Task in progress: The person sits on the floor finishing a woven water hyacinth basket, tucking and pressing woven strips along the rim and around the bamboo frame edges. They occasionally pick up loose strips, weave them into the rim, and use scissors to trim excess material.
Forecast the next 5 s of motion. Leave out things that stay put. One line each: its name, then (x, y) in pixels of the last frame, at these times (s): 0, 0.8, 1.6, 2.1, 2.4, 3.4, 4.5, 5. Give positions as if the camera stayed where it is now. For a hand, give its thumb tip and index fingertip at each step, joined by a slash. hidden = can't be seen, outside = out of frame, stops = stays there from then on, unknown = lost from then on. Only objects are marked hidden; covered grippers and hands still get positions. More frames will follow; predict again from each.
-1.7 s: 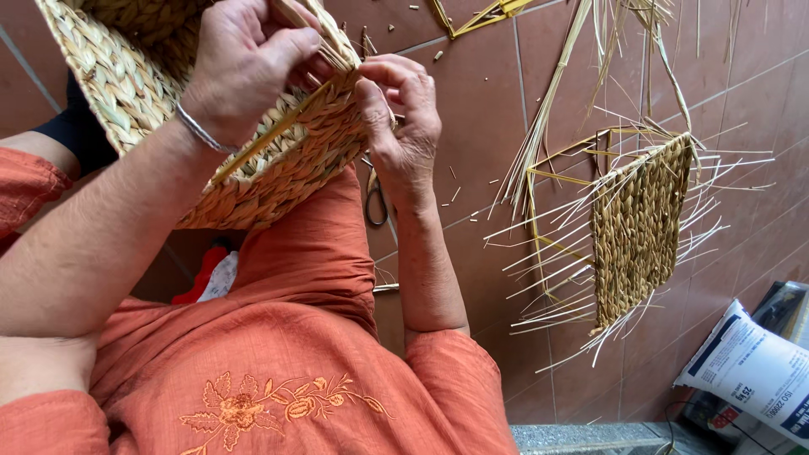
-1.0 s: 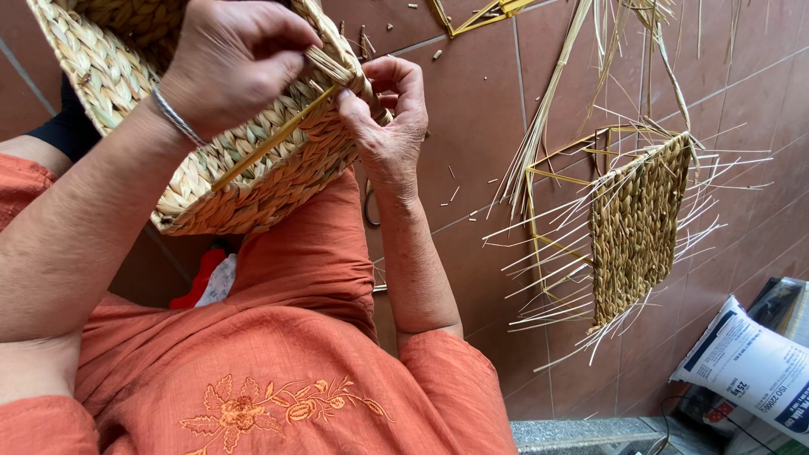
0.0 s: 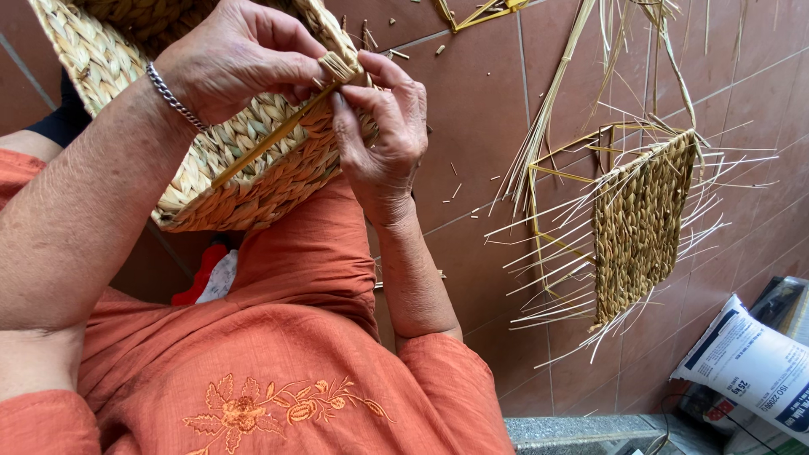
woven water hyacinth basket: (209, 104) (204, 81) (202, 74) (200, 69) (199, 71) (193, 73) hidden hidden
long dried hyacinth strip: hidden (410, 284) (410, 284) (410, 284) (410, 284) (410, 284) (410, 284) (378, 293)
short hyacinth strip end: (335, 67) (339, 109) (315, 83) (315, 77) (320, 74) (322, 74) hidden hidden
left hand: (319, 68)/(327, 60) (319, 101)/(333, 69) (295, 61)/(308, 59) (307, 80)/(317, 59) (304, 62)/(310, 54) (306, 78)/(324, 72) unknown
right hand: (338, 97)/(347, 87) (346, 141)/(354, 141) (339, 97)/(353, 58) (341, 89)/(354, 50) (343, 83)/(357, 51) (336, 89)/(347, 82) (339, 234)/(336, 225) (358, 288)/(359, 295)

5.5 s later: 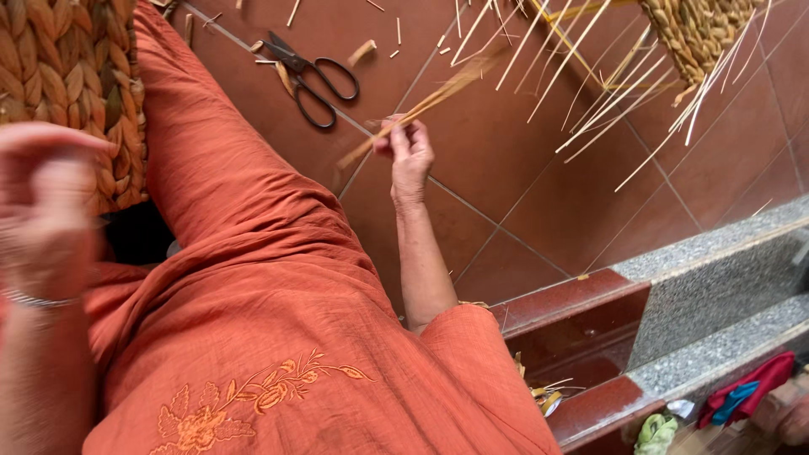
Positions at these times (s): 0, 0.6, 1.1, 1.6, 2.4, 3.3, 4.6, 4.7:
long dried hyacinth strip: (417, 110) (307, 121) (262, 115) (158, 121) (89, 90) (43, 114) (164, 111) (154, 103)
black metal scissors: (307, 78) (307, 78) (307, 78) (307, 78) outside (222, 119) hidden hidden
left hand: (70, 152)/(73, 137) (192, 88)/(220, 86) (186, 113)/(195, 102) (178, 119)/(181, 108) (124, 100)/(139, 91) (100, 109)/(112, 103) (199, 126)/(221, 127) (201, 131)/(224, 131)
right hand: (399, 123)/(394, 116) (469, 139)/(452, 138) (481, 154)/(475, 159) (393, 83)/(397, 83) (369, 16)/outside (285, 85)/(243, 128) (172, 8)/outside outside

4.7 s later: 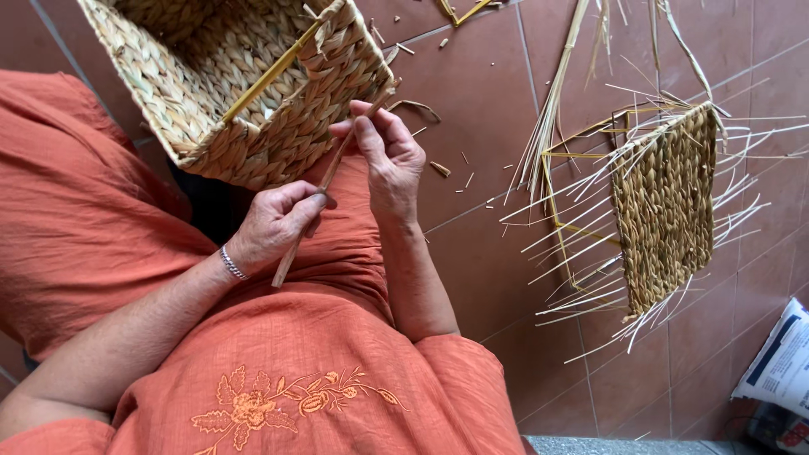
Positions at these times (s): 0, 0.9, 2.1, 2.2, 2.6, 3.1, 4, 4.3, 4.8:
woven water hyacinth basket: (238, 82) (238, 82) (248, 66) (252, 67) (250, 69) (237, 60) (208, 39) (214, 39) (228, 40)
long dried hyacinth strip: (327, 181) (358, 141) (375, 48) (374, 45) (359, 38) (332, 19) outside outside (355, 27)
left hand: (319, 199)/(330, 206) (311, 216)/(316, 215) (322, 13)/outside (337, 17)/(339, 18) (335, 24)/(347, 25) outside/(337, 5) outside outside outside
right hand: (363, 122)/(354, 103) (412, 90)/(393, 84) (387, 65)/(386, 60) (378, 55)/(377, 52) (369, 47)/(371, 54) (348, 27)/(359, 37) (340, 2)/outside (353, 13)/(367, 15) (373, 58)/(380, 50)

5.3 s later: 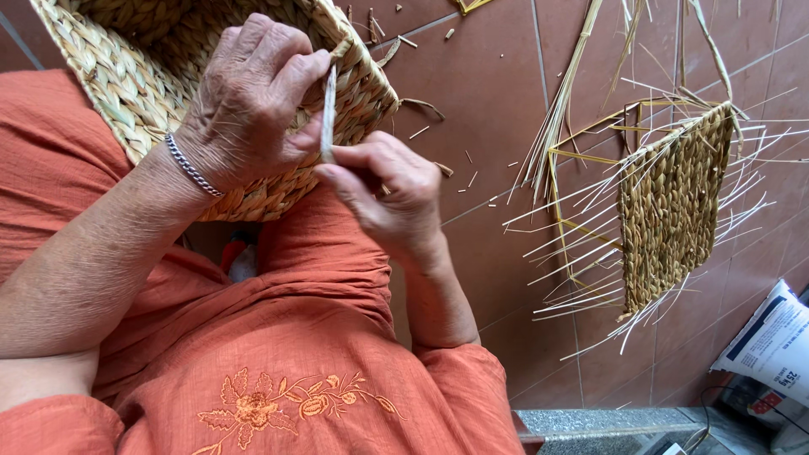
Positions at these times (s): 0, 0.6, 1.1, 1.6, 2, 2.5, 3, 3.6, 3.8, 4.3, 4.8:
woven water hyacinth basket: (217, 95) (211, 100) (206, 95) (215, 100) (206, 94) (202, 92) (201, 90) (206, 96) (205, 98) (214, 111) (212, 109)
long dried hyacinth strip: (329, 114) (213, 23) (252, 25) (286, 28) (269, 23) (280, 22) (276, 21) (325, 130) (331, 149) (330, 158) (318, 160)
left hand: (320, 105)/(314, 66) (297, 32)/(309, 57) unknown
right hand: (319, 167)/(330, 155) (329, 72)/(353, 47) (319, 78)/(328, 67) (324, 88)/(336, 74) (319, 83)/(335, 78) (313, 78)/(322, 65) (312, 76)/(318, 65) (356, 192)/(361, 187) (362, 206)/(363, 202) (331, 157)/(333, 152) (315, 172)/(325, 184)

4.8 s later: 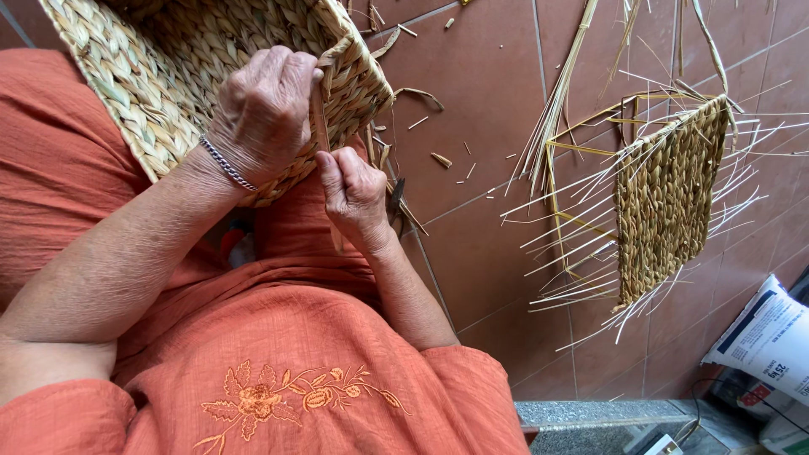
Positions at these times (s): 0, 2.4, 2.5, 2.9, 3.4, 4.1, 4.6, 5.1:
woven water hyacinth basket: (217, 86) (237, 94) stops
long dried hyacinth strip: (324, 142) hidden (285, 35) (276, 39) (292, 39) (325, 98) (344, 141) (337, 160)
right hand: (320, 155)/(330, 167) (336, 88)/(363, 28) (337, 89)/(364, 29) (334, 89)/(364, 29) (331, 90)/(337, 80) (353, 138)/(359, 140) (370, 189)/(373, 187) (333, 144)/(337, 153)

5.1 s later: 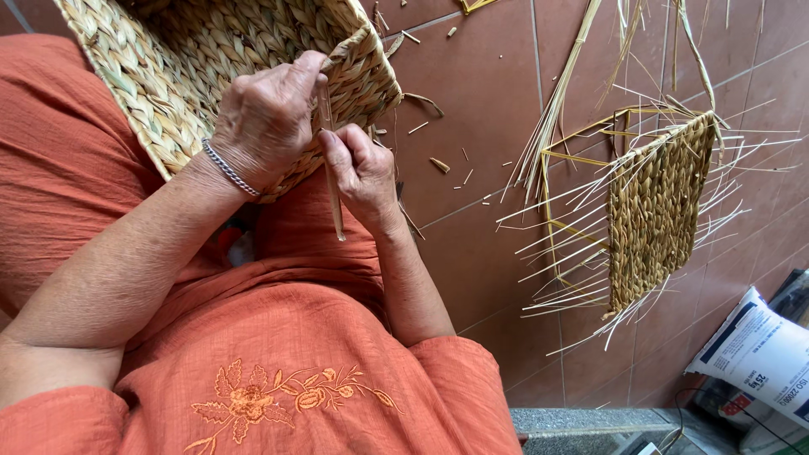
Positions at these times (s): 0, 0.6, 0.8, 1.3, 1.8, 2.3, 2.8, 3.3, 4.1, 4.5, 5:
woven water hyacinth basket: (230, 83) (233, 79) (233, 79) (237, 77) (255, 134) (248, 91) (190, 27) (204, 16) (195, 29) (259, 67) (271, 84)
long dried hyacinth strip: (330, 154) (326, 137) (298, 144) (241, 31) (247, 92) (254, 157) (308, 154) (316, 151) (277, 146) (206, 13) (271, 51)
black metal scissors: hidden hidden (394, 204) (394, 204) (389, 217) (407, 211) outside outside (493, 14) (419, 234) (414, 257)
left hand: (318, 78)/(315, 60) (302, 95)/(308, 53) (320, 111)/(308, 75) (281, 39)/(289, 69) (203, 73)/(235, 100) (296, 120)/(293, 112) (326, 127)/(317, 86) (318, 120)/(318, 79) (311, 97)/(294, 73) (271, 10)/(293, 30) (294, 66)/(251, 10)
right hand: (327, 138)/(330, 148) (319, 158)/(327, 164) (291, 174)/(302, 180) (311, 128)/(313, 97) (386, 220)/(396, 223) (407, 215)/(417, 208) outside outside (492, 77)/(499, 43) (410, 246)/(419, 230) (399, 170)/(397, 154)

